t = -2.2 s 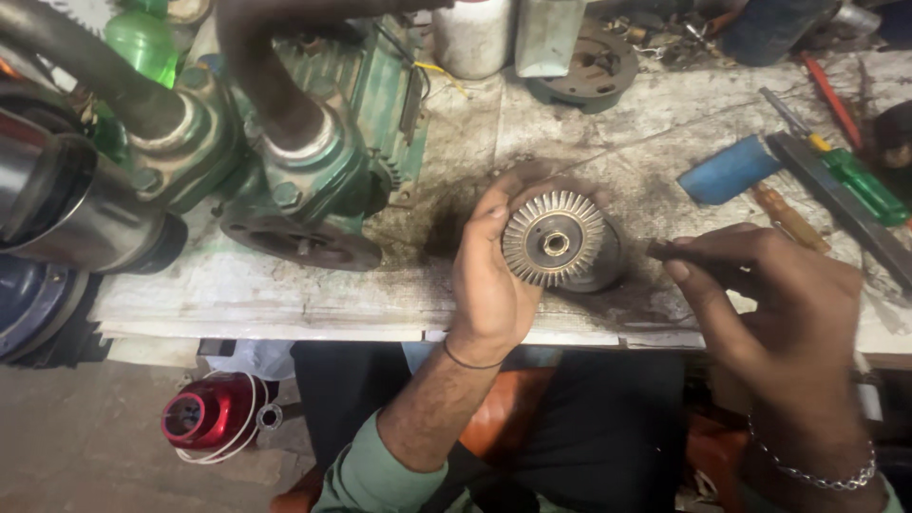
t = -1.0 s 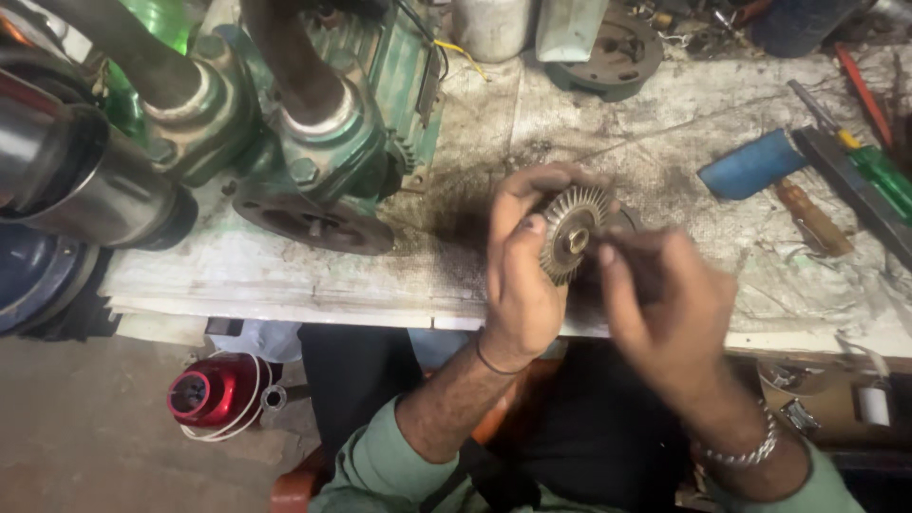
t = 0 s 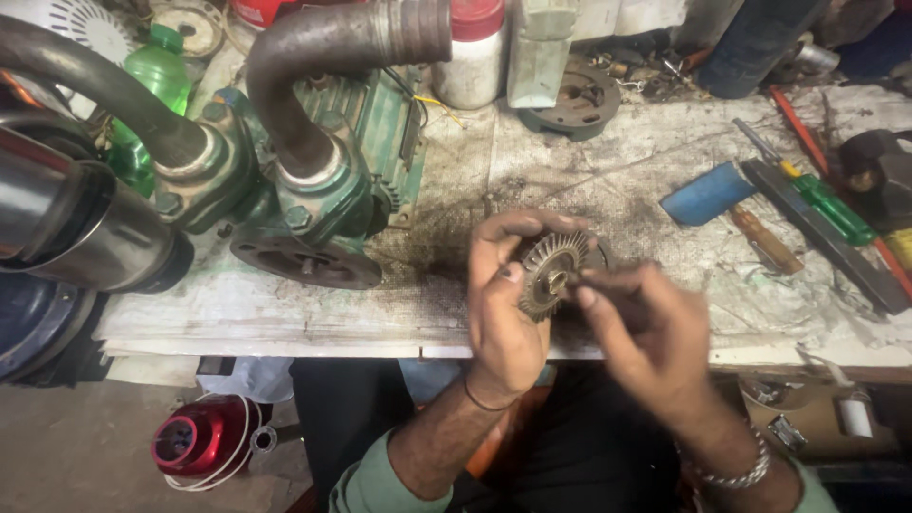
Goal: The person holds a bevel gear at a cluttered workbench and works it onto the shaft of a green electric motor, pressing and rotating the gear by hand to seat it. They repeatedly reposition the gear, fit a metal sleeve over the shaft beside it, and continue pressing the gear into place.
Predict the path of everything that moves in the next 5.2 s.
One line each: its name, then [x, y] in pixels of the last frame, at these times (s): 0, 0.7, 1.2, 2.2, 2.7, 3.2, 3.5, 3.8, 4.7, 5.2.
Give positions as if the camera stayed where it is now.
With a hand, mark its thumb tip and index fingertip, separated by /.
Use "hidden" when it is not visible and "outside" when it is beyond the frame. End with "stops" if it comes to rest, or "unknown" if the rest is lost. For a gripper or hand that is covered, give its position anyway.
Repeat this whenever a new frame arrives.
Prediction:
rolled reddish-brown sandpaper: [616, 294] [629, 287] [623, 295] [635, 297] [638, 301] [629, 306] [629, 310] [634, 306] [651, 280] [635, 311]
left hand: [514, 267]/[534, 227] [513, 254]/[541, 224] [515, 245]/[537, 212] [530, 252]/[554, 218] [533, 260]/[557, 223] [534, 264]/[558, 229] [547, 280]/[568, 235] [550, 282]/[568, 236] [460, 232]/[521, 205] [476, 245]/[532, 218]
right hand: [592, 292]/[593, 280] [610, 288]/[620, 280] [596, 290]/[602, 289] [597, 294]/[607, 293] [617, 294]/[620, 288] [589, 301]/[600, 305] [603, 298]/[614, 301] [604, 292]/[618, 298] [588, 325]/[586, 271] [554, 360]/[558, 304]

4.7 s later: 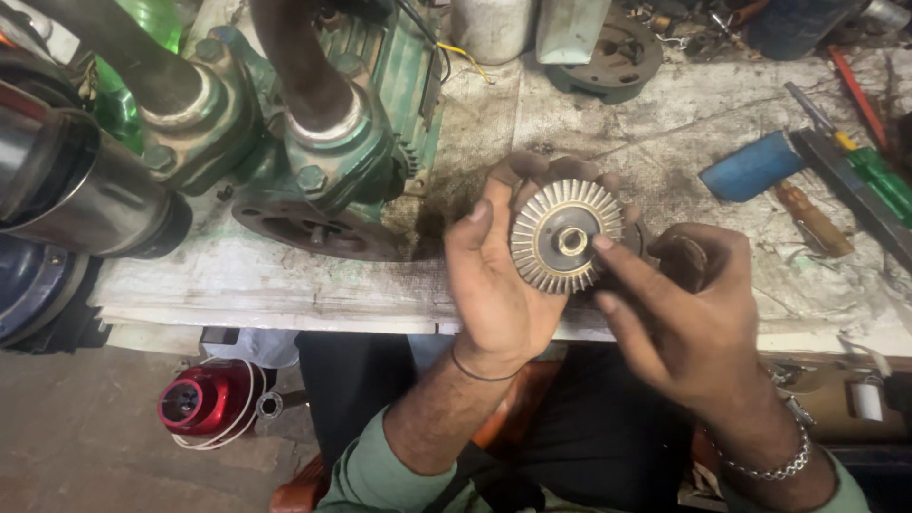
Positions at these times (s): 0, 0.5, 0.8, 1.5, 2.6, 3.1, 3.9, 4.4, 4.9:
round brass gear-like impeller: [569, 237] [575, 244] [582, 247] [595, 233] [588, 243] [592, 244] [600, 250] stops
rolled reddish-brown sandpaper: [681, 259] [661, 292] [663, 287] [712, 283] [695, 239] stops
small amber-handled screwdriver: hidden hidden hidden hidden [779, 205] [824, 238] [640, 269] [636, 263] [633, 266]
left hand: [480, 201]/[547, 174] [498, 216]/[559, 189] [501, 216]/[567, 192] [592, 266]/[593, 167] [601, 293]/[576, 168] [608, 295]/[580, 167] [616, 300]/[597, 184] [622, 299]/[574, 181] [628, 296]/[575, 198]
right hand: [608, 303]/[612, 248] [569, 338]/[579, 281] [572, 335]/[579, 281] [627, 287]/[642, 270] [775, 214]/[804, 211] [828, 263]/[852, 233] [675, 318]/[664, 278] [662, 301]/[657, 264] [668, 304]/[664, 278]

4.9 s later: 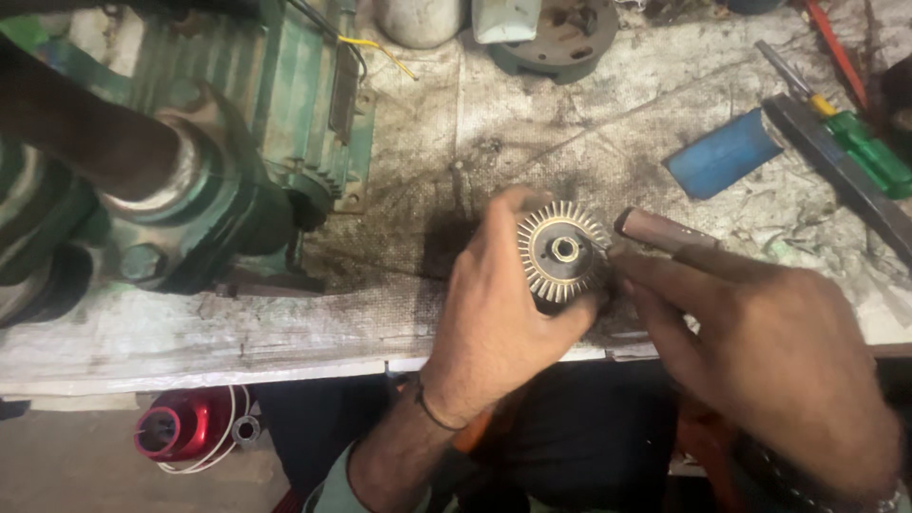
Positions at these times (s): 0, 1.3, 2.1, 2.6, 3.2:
left hand: [601, 297]/[536, 193] [599, 290]/[552, 192] [611, 295]/[561, 217] [611, 294]/[561, 216] [607, 290]/[560, 203]
right hand: [645, 298]/[639, 270] [640, 316]/[623, 271] [638, 327]/[619, 279] [628, 315]/[623, 277] [637, 301]/[632, 273]

